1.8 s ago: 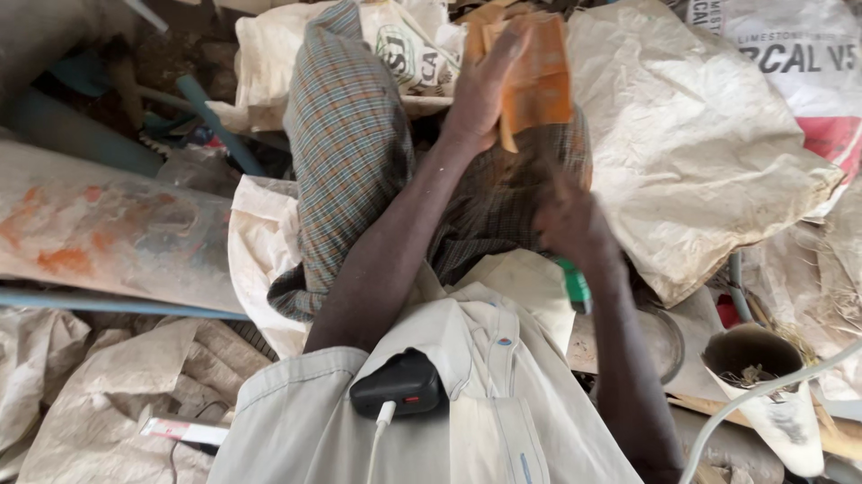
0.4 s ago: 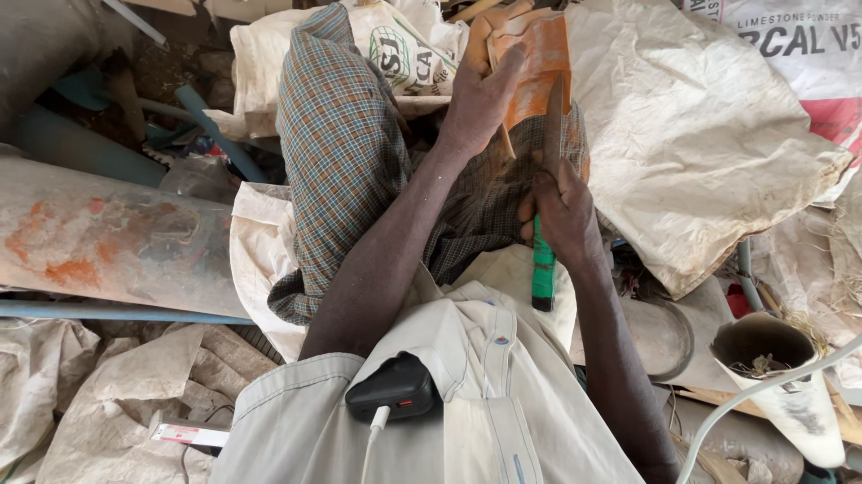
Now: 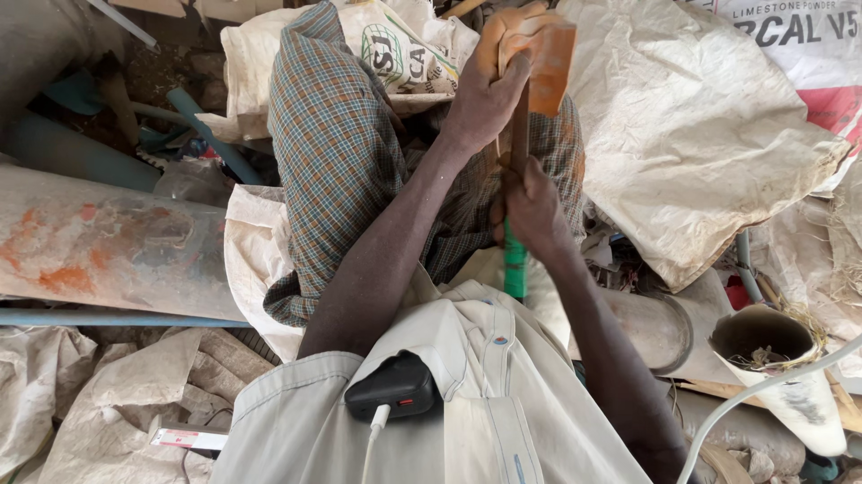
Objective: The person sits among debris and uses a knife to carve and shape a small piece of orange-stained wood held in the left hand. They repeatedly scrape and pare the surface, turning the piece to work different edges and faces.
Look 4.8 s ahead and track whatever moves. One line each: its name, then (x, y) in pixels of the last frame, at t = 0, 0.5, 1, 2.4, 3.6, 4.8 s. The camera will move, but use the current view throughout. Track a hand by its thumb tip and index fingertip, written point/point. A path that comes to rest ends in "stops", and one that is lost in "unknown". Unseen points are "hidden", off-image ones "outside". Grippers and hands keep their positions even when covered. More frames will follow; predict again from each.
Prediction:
curved orange-stained piece: (539, 65) (536, 73) (534, 70) (623, 167) (593, 313) (592, 168)
green-handled knife: (517, 181) (534, 216) (556, 191) (677, 193) (598, 360) (661, 160)
left hand: (522, 52)/(530, 16) (531, 64)/(537, 28) (519, 46)/(530, 24) (625, 160)/(623, 129) (562, 110)/(553, 89) (569, 169)/(573, 120)
right hand: (515, 169)/(501, 163) (515, 199)/(504, 194) (541, 186)/(534, 180) (659, 171)/(653, 171) (627, 316)/(624, 313) (644, 149)/(634, 138)

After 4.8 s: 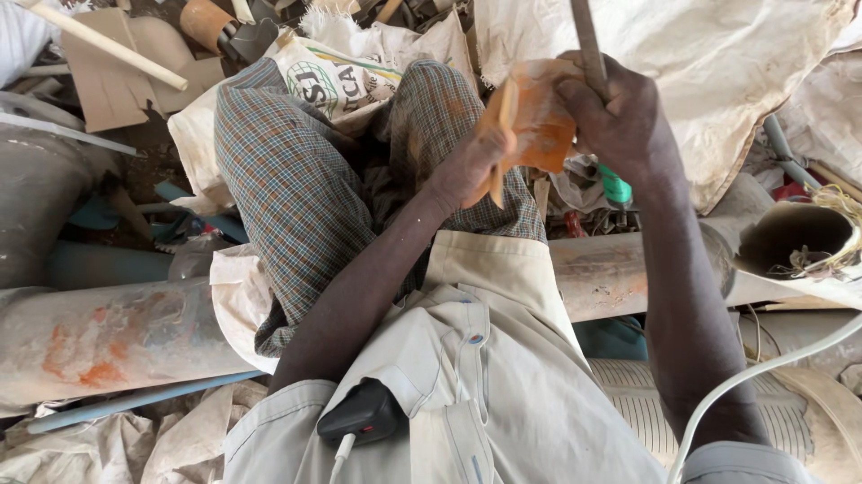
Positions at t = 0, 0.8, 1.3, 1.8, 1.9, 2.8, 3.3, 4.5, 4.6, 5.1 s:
curved orange-stained piece: (533, 121) (492, 86) (485, 82) (485, 79) (487, 82) (495, 89) (494, 85) (491, 86) stops
green-handled knife: (597, 83) (528, 199) (530, 191) (539, 172) (535, 174) (549, 183) (542, 205) (530, 184) stops
left hand: (502, 133)/(509, 78) (450, 109)/(508, 68) (479, 117)/(468, 70) (500, 112)/(468, 51) (504, 113)/(472, 49) (523, 123)/(479, 51) (512, 119)/(475, 52) stops
right hand: (569, 81)/(561, 72) (513, 191)/(515, 170) (530, 171)/(521, 161) (537, 170)/(532, 155) (531, 171)/(528, 157) (541, 165)/(541, 151) (523, 175)/(517, 183) (518, 171)/(514, 175) stops

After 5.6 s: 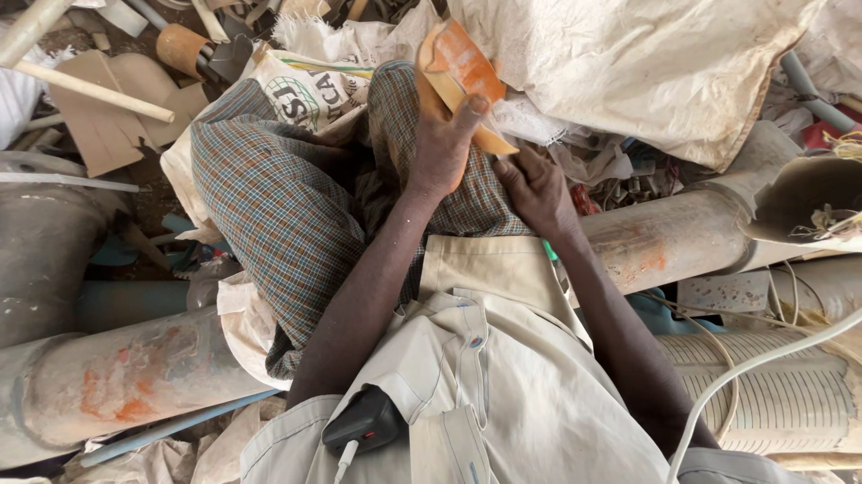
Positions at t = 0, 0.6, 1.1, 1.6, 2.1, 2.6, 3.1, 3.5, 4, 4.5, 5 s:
curved orange-stained piece: (462, 73) (465, 73) (471, 65) (454, 63) (467, 71) (457, 65) (466, 73) (469, 71) (471, 65) (481, 82) (502, 84)
green-handled knife: (521, 171) (524, 173) (529, 168) (523, 157) (526, 170) (523, 157) (528, 170) (529, 168) (548, 156) (600, 99) (609, 102)
left hand: (485, 107)/(443, 52) (488, 107)/(441, 44) (492, 103)/(449, 43) (483, 99)/(441, 45) (490, 103)/(439, 43) (485, 104)/(436, 42) (490, 101)/(444, 42) (494, 104)/(447, 38) (491, 97)/(464, 37) (507, 71)/(513, 51) (535, 64)/(537, 53)
right hand: (505, 157)/(503, 155) (508, 159)/(510, 163) (514, 154)/(523, 163) (512, 152)/(521, 159) (504, 155)/(514, 161) (513, 152)/(522, 165) (511, 154)/(523, 159) (526, 151)/(524, 171) (535, 149)/(546, 157) (568, 96)/(565, 85) (582, 96)/(576, 85)

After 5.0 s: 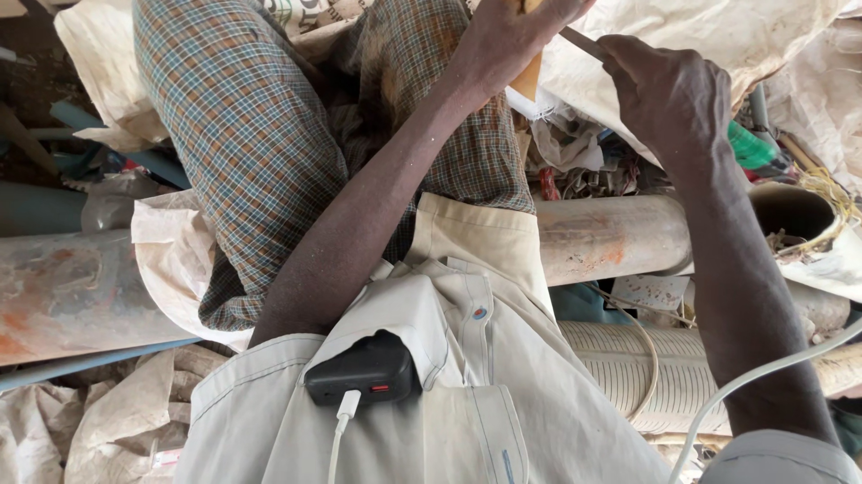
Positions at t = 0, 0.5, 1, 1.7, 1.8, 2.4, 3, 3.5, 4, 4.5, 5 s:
curved orange-stained piece: (528, 30) (532, 31) (533, 35) (528, 29) (538, 33) (546, 27) (549, 26) (551, 22) (520, 27) (519, 18) (520, 6)
green-handled knife: (636, 75) (646, 79) (636, 89) (610, 106) (635, 95) (647, 95) (611, 114) (609, 118) (613, 104) (548, 143) (540, 137)
left hand: (575, 14)/(571, 3) (576, 16)/outside (578, 19)/outside (577, 22)/outside (577, 21)/outside (588, 27)/outside (582, 24)/outside (582, 25)/outside (551, 18)/outside (546, 20)/outside (535, 20)/outside
right hand: (610, 62)/(606, 50) (604, 59)/(601, 49) (598, 68)/(592, 60) (588, 90)/(577, 74) (602, 79)/(587, 71) (605, 74)/(598, 66) (587, 90)/(577, 84) (579, 101)/(571, 97) (594, 89)/(591, 85) (535, 126)/(533, 90) (534, 96)/(512, 95)

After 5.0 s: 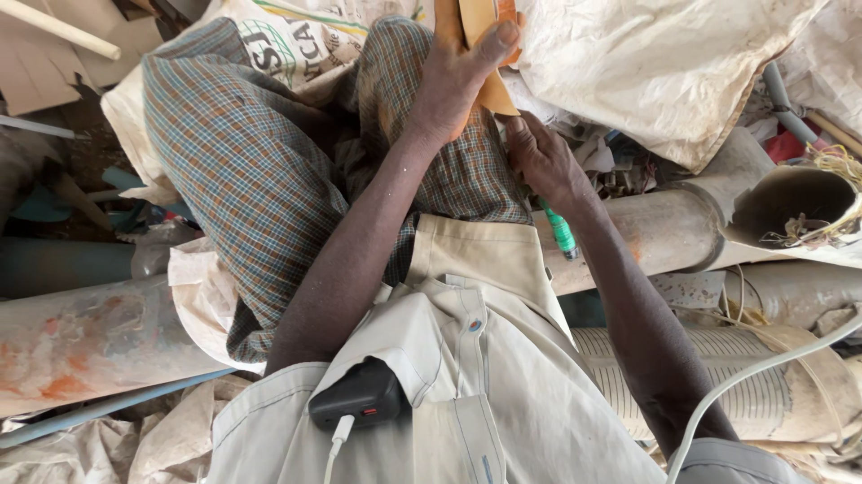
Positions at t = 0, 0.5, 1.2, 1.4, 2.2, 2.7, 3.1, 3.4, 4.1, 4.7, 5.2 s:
curved orange-stained piece: (489, 38) (466, 17) (466, 21) (456, 14) (454, 12) (462, 11) (464, 15) (468, 19) (470, 18) (466, 15) (474, 15)
green-handled knife: (527, 155) (508, 136) (503, 142) (497, 137) (522, 121) (516, 121) (508, 122) (510, 141) (507, 142) (513, 136) (519, 129)
left hand: (501, 50)/outside (486, 49)/outside (475, 39)/outside (470, 35)/outside (461, 38)/outside (463, 39)/outside (484, 52)/outside (496, 56)/outside (496, 56)/outside (501, 60)/outside (504, 61)/outside
right hand: (513, 118)/(497, 117) (509, 114)/(496, 131) (494, 116)/(505, 136) (493, 116)/(508, 139) (500, 104)/(509, 127) (499, 109)/(499, 129) (497, 116)/(491, 119) (492, 111)/(503, 131) (497, 115)/(504, 136) (503, 111)/(515, 134) (502, 115)/(515, 137)

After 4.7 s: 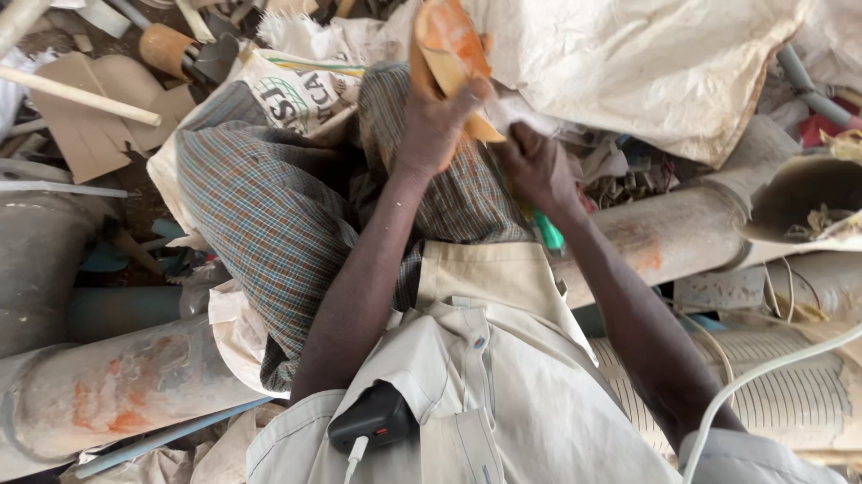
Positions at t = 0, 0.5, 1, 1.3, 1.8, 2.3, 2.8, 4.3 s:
curved orange-stained piece: (451, 54) (459, 53) (456, 55) (451, 56) (468, 56) (481, 69) (500, 68) (502, 71)
green-handled knife: (515, 155) (519, 148) (518, 149) (520, 144) (547, 133) (558, 137) stops
left hand: (485, 91)/(443, 16) (489, 91)/(444, 20) (491, 82)/(449, 19) (485, 84)/(446, 22) (489, 79)/(465, 22) (508, 87)/(490, 34) (516, 87)/(493, 30) (526, 88)/(504, 37)
right hand: (502, 132)/(517, 153) (501, 137)/(517, 155) (508, 134)/(520, 145) (500, 126)/(519, 142) (529, 133)/(539, 142) (532, 140)/(546, 138) (534, 142)/(549, 153) (540, 134)/(551, 143)

